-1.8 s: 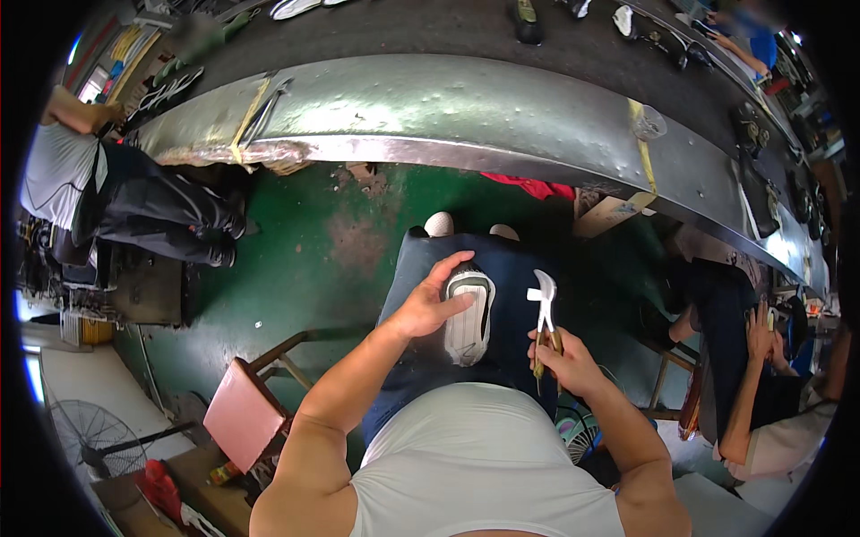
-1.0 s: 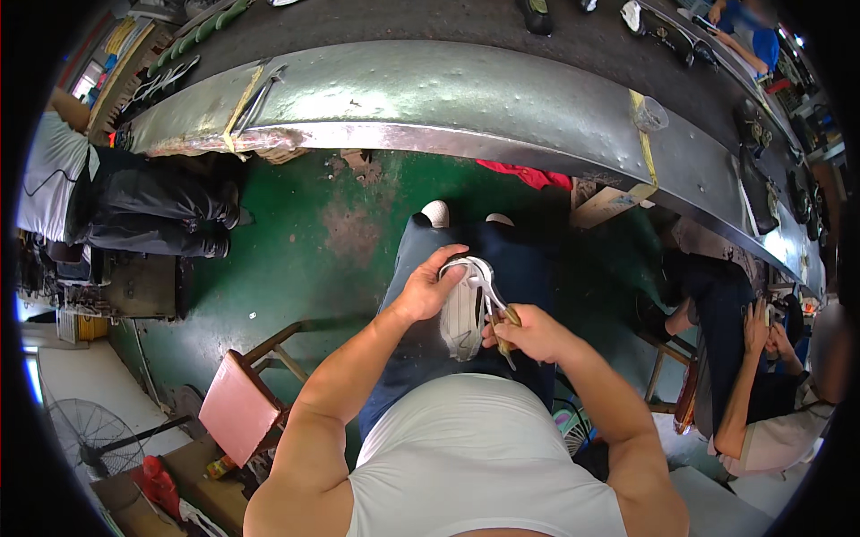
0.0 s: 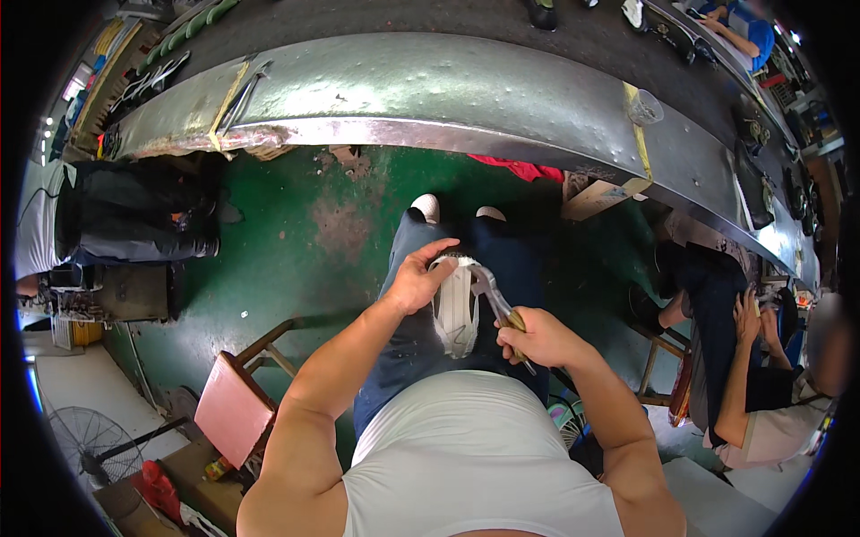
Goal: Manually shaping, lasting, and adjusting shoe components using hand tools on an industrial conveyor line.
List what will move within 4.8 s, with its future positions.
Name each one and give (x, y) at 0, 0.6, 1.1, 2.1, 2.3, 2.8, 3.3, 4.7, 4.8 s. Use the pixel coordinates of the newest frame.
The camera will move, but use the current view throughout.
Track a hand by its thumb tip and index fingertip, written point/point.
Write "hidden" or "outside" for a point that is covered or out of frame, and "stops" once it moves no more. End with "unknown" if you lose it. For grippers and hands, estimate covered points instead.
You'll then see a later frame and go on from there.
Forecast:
metal lasting pliers: (497, 302) (501, 271) (526, 298) (498, 291) (508, 294) (502, 276) (513, 294) (495, 311) (495, 314)
black shoe on a last: (456, 307) (460, 303) (479, 294) (479, 292) (485, 294) (477, 296) (481, 291) (474, 302) (476, 299)
left hand: (454, 262)/(458, 243) (442, 304)/(453, 261) (458, 334)/(460, 285) (455, 288)/(453, 273) (471, 303)/(470, 271) (469, 313)/(475, 282) (465, 339)/(450, 279) (460, 290)/(459, 278) (471, 288)/(462, 273)
right hand: (501, 330)/(499, 331) (479, 300)/(496, 296) (526, 327)/(532, 320) (508, 308)/(515, 295) (519, 316)/(527, 309) (504, 291)/(518, 293) (514, 318)/(518, 326) (503, 334)/(512, 330) (498, 336)/(504, 333)

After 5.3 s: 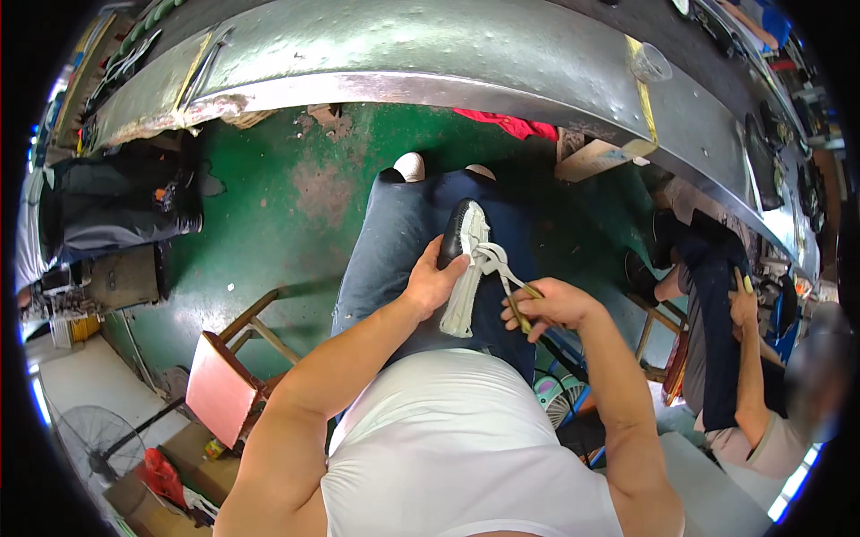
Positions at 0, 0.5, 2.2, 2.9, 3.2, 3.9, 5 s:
metal lasting pliers: (507, 279) (483, 248) (523, 305) (588, 116) (546, 33) outside (578, 20)
black shoe on a last: (462, 267) (464, 269) (445, 126) (446, 66) (455, 38) outside outside
left hand: (465, 258)/(448, 237) (469, 262)/(445, 242) (381, 132)/(464, 129) (404, 49)/(468, 57) (441, 34)/(443, 48) outside outside
right hand: (517, 302)/(508, 304) (495, 266)/(515, 273) (526, 325)/(532, 330) (588, 152)/(603, 136) (509, 80)/(550, 67) (584, 24)/(573, 15) (578, 35)/(591, 19)

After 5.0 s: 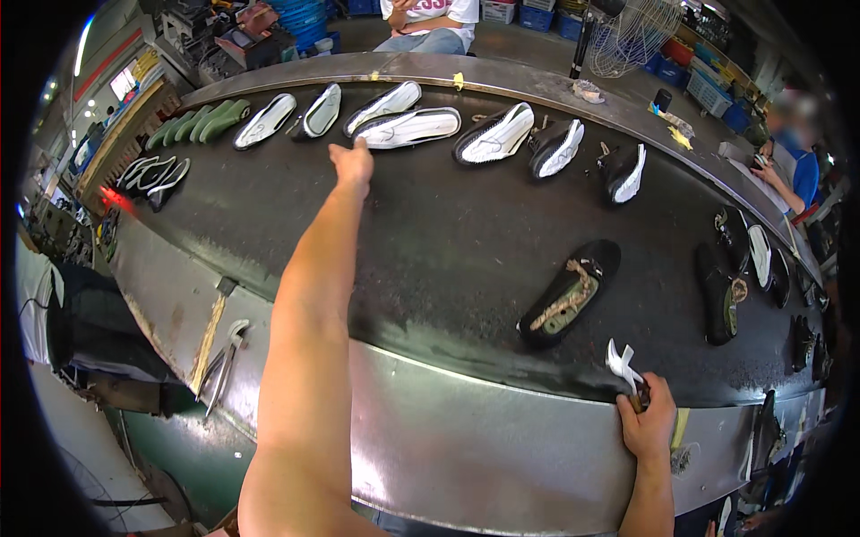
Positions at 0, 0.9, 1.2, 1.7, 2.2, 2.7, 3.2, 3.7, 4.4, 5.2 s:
metal lasting pliers: (629, 376) (620, 378) (614, 364) (600, 354) (562, 509) outside outside outside outside outside
black shoe on a last: (383, 105) (385, 133) (380, 164) (348, 230) outside outside outside outside outside outside
left hand: (358, 138)/(336, 148) (379, 156)/(370, 152) (379, 169)/(364, 175) (331, 256)/(342, 245) outside outside/(479, 527) outside outside outside/(464, 532) outside/(462, 531)
right hand: (622, 399)/(642, 378) (616, 403)/(638, 381) (612, 390)/(632, 369) (600, 382)/(621, 362) (545, 527)/(575, 512) outside outside outside outside outside

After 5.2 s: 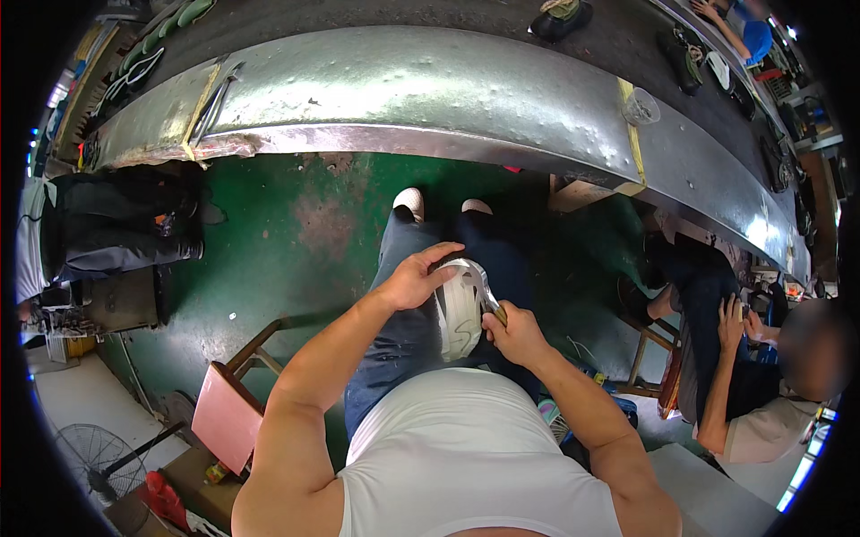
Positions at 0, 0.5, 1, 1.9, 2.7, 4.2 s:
metal lasting pliers: (486, 295) (485, 316) (522, 360) (491, 263) (512, 299) (500, 309)
black shoe on a last: (458, 310) (458, 314) (483, 318) (459, 311) (467, 311) (486, 301)
left hand: (455, 270)/(464, 248) (458, 282)/(464, 258) (483, 352)/(482, 284) (465, 281)/(461, 259) (448, 346)/(453, 296) (467, 316)/(469, 284)
right hand: (484, 318)/(490, 321) (498, 346)/(505, 337) (531, 372)/(522, 343) (474, 296)/(489, 290) (507, 331)/(519, 322) (510, 330)/(515, 317)

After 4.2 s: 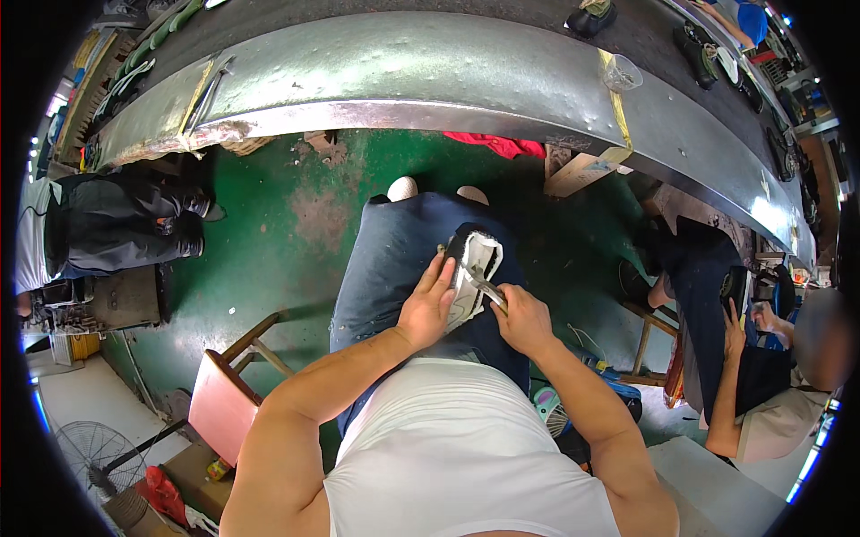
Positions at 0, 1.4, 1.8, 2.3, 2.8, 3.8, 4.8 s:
metal lasting pliers: (485, 286) (531, 295) (532, 301) (494, 311) (476, 300) (480, 246) (530, 285)
left hand: (451, 293)/(451, 260) (431, 319)/(436, 256) (476, 253)/(473, 206) (455, 311)/(452, 290) (442, 274)/(442, 256) (454, 285)/(453, 247) (489, 273)/(460, 239)
right hand: (496, 307)/(501, 294) (518, 320)/(520, 316) (521, 324)/(521, 319) (509, 334)/(512, 313) (481, 318)/(488, 311) (485, 256)/(493, 272) (523, 291)/(514, 296)

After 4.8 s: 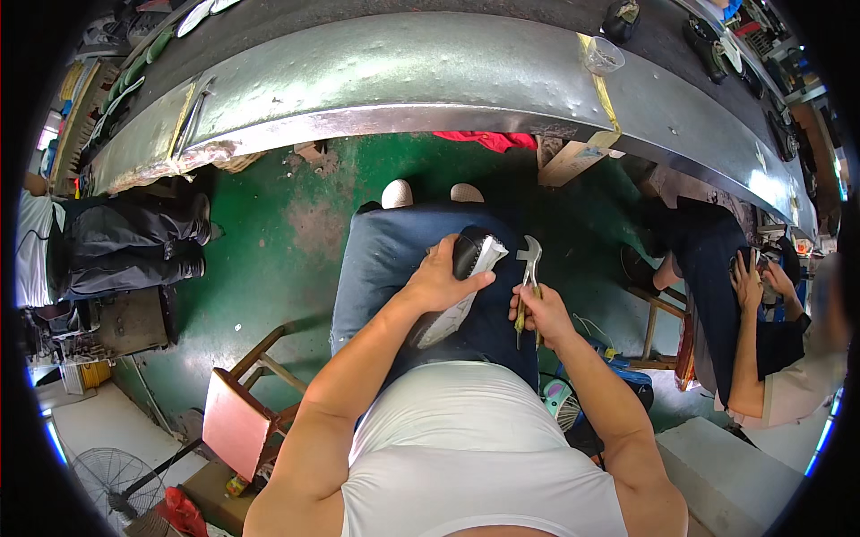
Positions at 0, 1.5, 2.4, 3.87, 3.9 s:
metal lasting pliers: (528, 279) (463, 293) (456, 297) (395, 79) (409, 63)
black shoe on a last: (457, 286) (435, 291) (428, 297) (345, 240) (345, 234)
left hand: (484, 272)/(453, 239) (424, 267)/(416, 231) (422, 267)/(417, 237) (351, 281)/(340, 218) (344, 269)/(331, 207)
right hand: (522, 286)/(513, 292) (464, 318)/(456, 313) (477, 322)/(478, 309) (426, 114)/(426, 90) (444, 83)/(442, 66)

